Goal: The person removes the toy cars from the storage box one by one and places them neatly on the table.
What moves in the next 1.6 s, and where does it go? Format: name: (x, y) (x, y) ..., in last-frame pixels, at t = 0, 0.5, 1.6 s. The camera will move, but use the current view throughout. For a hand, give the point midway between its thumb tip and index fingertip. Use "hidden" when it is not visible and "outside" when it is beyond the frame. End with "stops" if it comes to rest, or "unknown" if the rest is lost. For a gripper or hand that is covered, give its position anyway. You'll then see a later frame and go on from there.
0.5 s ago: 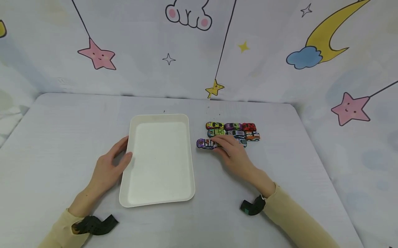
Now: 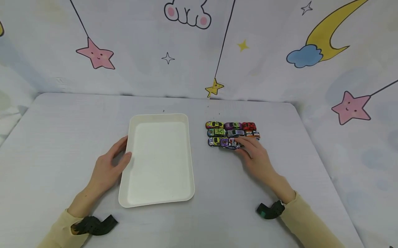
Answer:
purple and white toy car: (231, 143) (251, 145) (256, 145)
right hand: (237, 145) (258, 146) (265, 146)

